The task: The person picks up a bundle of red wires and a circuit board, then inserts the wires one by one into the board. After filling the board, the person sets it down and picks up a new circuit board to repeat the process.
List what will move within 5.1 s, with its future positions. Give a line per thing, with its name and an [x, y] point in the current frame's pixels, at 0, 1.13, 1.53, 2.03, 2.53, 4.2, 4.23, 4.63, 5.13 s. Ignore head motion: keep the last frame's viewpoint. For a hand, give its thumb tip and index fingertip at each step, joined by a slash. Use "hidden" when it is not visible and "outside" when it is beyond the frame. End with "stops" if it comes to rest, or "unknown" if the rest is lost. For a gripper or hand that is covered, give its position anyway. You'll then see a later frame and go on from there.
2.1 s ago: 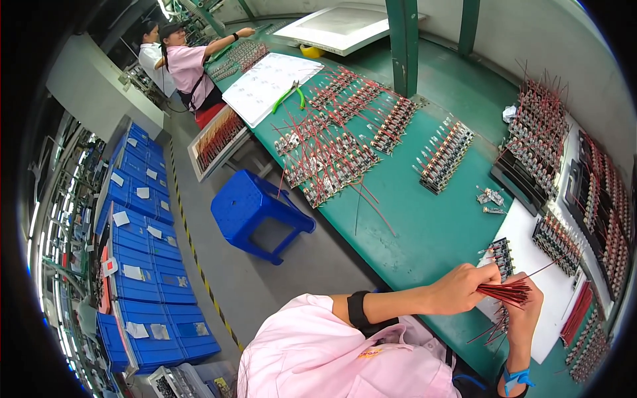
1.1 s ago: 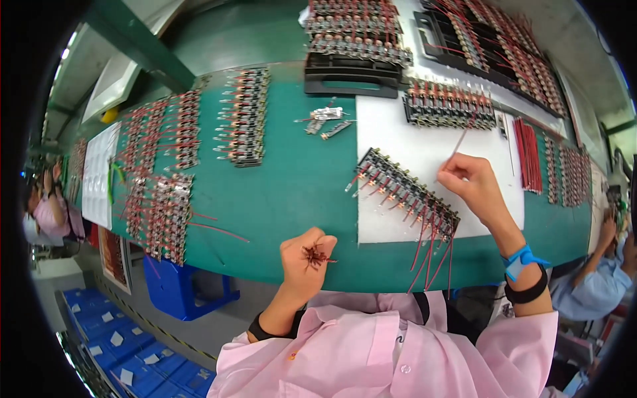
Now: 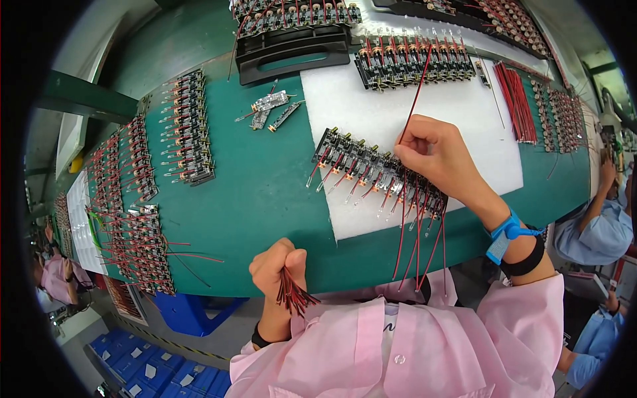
bundle of red wires: hidden [288, 291] [291, 291] [242, 256] [198, 206] [260, 197] [265, 195] [257, 197] [321, 204]
single red wire: [416, 96] [413, 99] [420, 101] [366, 218] [364, 224] stops
single red wire: hidden hidden hidden hidden hidden [296, 103] [298, 103] [308, 105] [316, 102]
right hand: [400, 151]/[408, 152] [400, 153]/[407, 152] [404, 155]/[409, 154] [406, 159]/[403, 155] [357, 169]/[360, 162] [305, 179]/[314, 181] [306, 180]/[315, 181] [313, 184]/[320, 187] [327, 189]/[334, 187]

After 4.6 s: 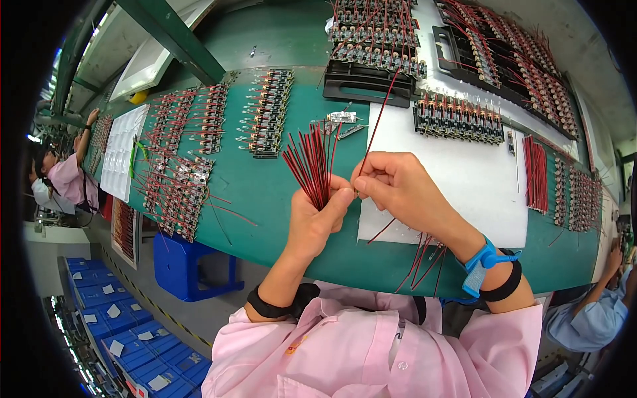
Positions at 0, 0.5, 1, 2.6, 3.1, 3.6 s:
bundle of red wires: [315, 179] [358, 205] [280, 233] [300, 251] [300, 250] hidden
single red wire: [375, 127] [380, 127] [440, 136] [442, 155] [450, 146] [449, 156]
left hand: [348, 191]/[351, 196] [347, 209]/[351, 194] [308, 221]/[299, 238] [318, 222]/[300, 242] [318, 222]/[301, 242] unknown
right hand: [360, 183]/[364, 189] [368, 192]/[374, 192] [425, 178]/[429, 181] stops

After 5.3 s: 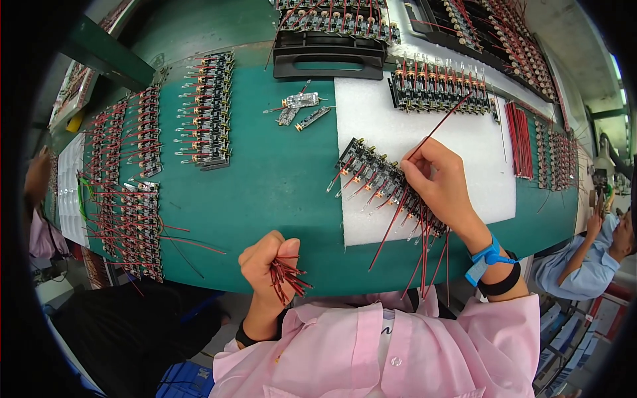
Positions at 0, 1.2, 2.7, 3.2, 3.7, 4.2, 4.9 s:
bundle of red wires: hidden [272, 262] [251, 207] [301, 168] [300, 173] [314, 182] [323, 196]
single red wire: [438, 125] [423, 120] [372, 241] stops
single red wire: hidden hidden hidden hidden [382, 84] [365, 93] [372, 106]
right hand: [406, 165]/[410, 164] [402, 162]/[408, 163] [419, 184]/[418, 176] [358, 185]/[370, 189] [369, 164]/[372, 170] [356, 180]/[361, 183] [357, 187]/[364, 186]

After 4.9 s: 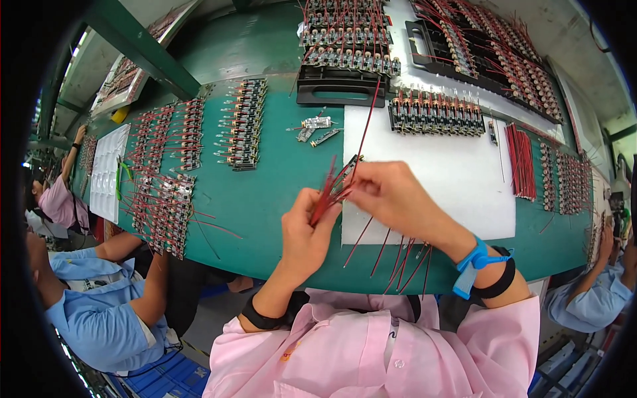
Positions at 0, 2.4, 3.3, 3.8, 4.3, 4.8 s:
bundle of red wires: [326, 199] hidden [285, 260] [273, 241] [242, 195] [277, 176]
single red wire: [366, 127] hidden [397, 131] [379, 182] [358, 234] [358, 234]

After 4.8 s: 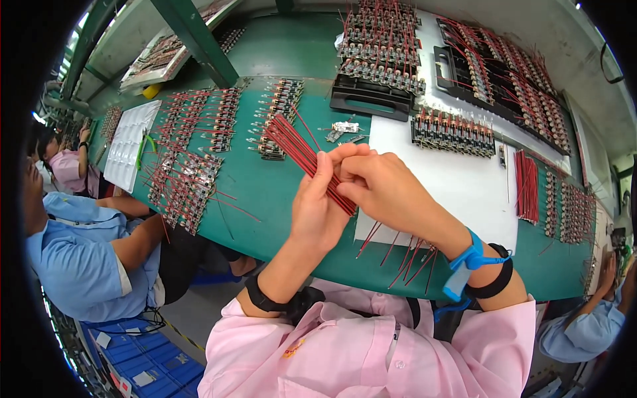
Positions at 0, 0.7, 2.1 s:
bundle of red wires: [309, 162] [338, 173] [274, 250]
single red wire: hidden [393, 124] [424, 134]
left hand: [320, 152]/[357, 145] [361, 186]/[362, 190] [305, 218]/[300, 239]
right hand: [350, 184]/[352, 183] [375, 171]/[379, 179] [401, 171]/[407, 175]

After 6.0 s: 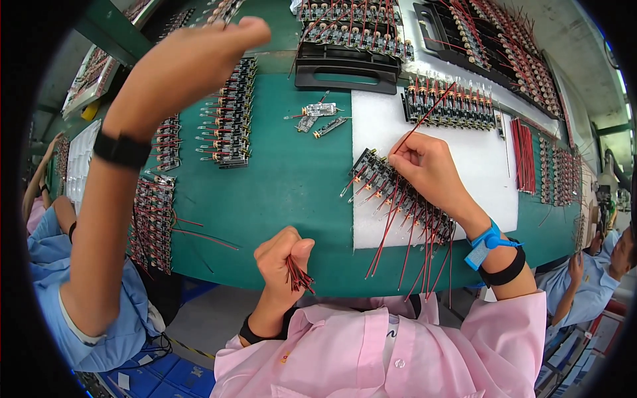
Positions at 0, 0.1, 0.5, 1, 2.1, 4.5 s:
bundle of red wires: [297, 274] [297, 273] [299, 274] [311, 254] [348, 232] hidden
single red wire: [424, 117] [425, 117] [422, 116] [435, 114] [392, 133] [408, 106]
left hand: [312, 240]/[292, 257] [313, 239]/[292, 255] [313, 240]/[293, 256] [323, 232]/[315, 244] [356, 220]/[357, 225] unknown
right hand: [395, 158]/[397, 158] [395, 158]/[399, 158] [395, 158]/[401, 159] [396, 164]/[398, 164] [383, 203]/[388, 203] [392, 154]/[399, 157]

